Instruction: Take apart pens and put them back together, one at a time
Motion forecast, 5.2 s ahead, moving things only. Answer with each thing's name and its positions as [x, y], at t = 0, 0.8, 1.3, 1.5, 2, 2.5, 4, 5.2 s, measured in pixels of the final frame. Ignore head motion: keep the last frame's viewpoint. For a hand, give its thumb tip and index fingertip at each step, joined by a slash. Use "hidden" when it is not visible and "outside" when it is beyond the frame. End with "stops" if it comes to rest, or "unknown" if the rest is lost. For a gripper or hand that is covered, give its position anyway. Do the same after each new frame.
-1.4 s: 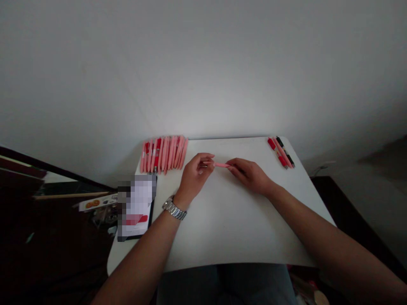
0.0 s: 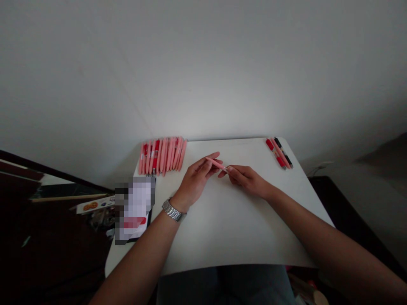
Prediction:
left hand: [210, 161]/[218, 155] [211, 160]/[218, 162] [207, 159]/[212, 159] stops
right hand: [229, 168]/[219, 178] [224, 174]/[222, 175] [226, 171]/[223, 168] [227, 170]/[222, 169] [230, 168]/[221, 168] [227, 170]/[222, 167] [227, 170]/[225, 164] [227, 169]/[222, 167]

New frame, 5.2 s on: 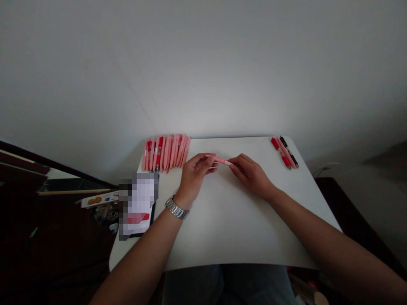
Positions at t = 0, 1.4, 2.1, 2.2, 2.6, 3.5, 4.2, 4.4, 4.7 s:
pink pen grip section: [218, 159] [217, 160] [211, 157] [209, 156] [205, 156] [201, 152] [203, 161] stops
left hand: [214, 159]/[215, 156] [213, 158]/[214, 156] [205, 153]/[207, 151] [204, 153]/[205, 151] [199, 151]/[202, 151] [205, 158]/[205, 149] [203, 164]/[205, 160] stops

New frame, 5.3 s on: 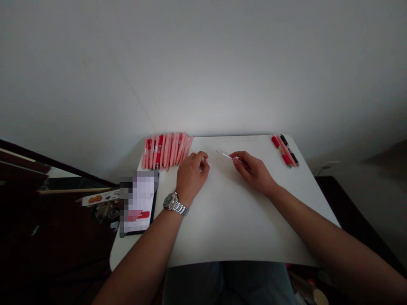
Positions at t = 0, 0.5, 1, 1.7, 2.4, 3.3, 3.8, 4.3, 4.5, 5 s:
small metal spring: [219, 152] [219, 152] [218, 154] [216, 158] [210, 154] [203, 152] [202, 154] hidden hidden hidden
left hand: [206, 162]/[209, 160] [205, 160]/[208, 158] [213, 158]/[213, 153] [216, 160]/[215, 158] [209, 154]/[206, 156] [204, 156]/[203, 152] [203, 159]/[205, 154] [203, 159]/[206, 158] stops

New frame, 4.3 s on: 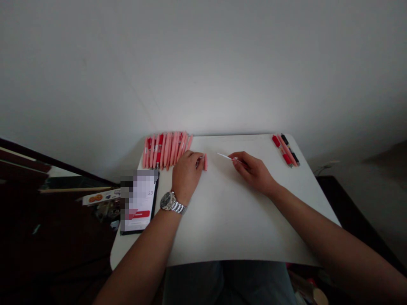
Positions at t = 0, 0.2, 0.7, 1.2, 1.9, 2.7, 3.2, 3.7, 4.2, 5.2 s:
white ink refill: [225, 156] [225, 156] [225, 156] [225, 156] [224, 158] [222, 160] [208, 152] [197, 153] [198, 156] [201, 161]
left hand: [203, 158]/[205, 157] [202, 160]/[206, 157] [201, 160]/[206, 157] [204, 155]/[207, 150] [219, 161]/[220, 158] [222, 162]/[221, 161] [200, 149]/[200, 151] [196, 150]/[193, 148] [199, 154]/[195, 145] [200, 160]/[202, 159]

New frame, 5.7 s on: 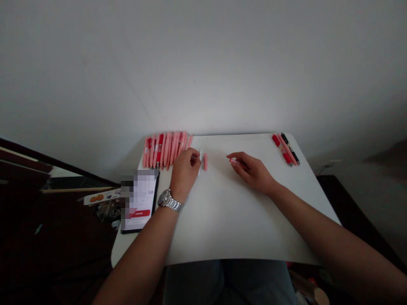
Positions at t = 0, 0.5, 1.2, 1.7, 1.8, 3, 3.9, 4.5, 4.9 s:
left hand: [198, 159]/[201, 157] [200, 158]/[203, 157] [201, 156]/[203, 154] [221, 167]/[223, 161] [223, 168]/[225, 164] [214, 161]/[214, 158] [213, 167]/[208, 154] [212, 166]/[210, 156] [211, 165]/[210, 157]

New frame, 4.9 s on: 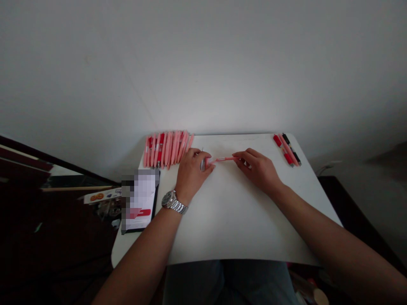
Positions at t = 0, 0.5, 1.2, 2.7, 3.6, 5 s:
left hand: [213, 165]/[212, 157] [213, 165]/[213, 158] [212, 164]/[215, 162] [204, 158]/[209, 155] [208, 159]/[210, 156] [210, 163]/[212, 159]

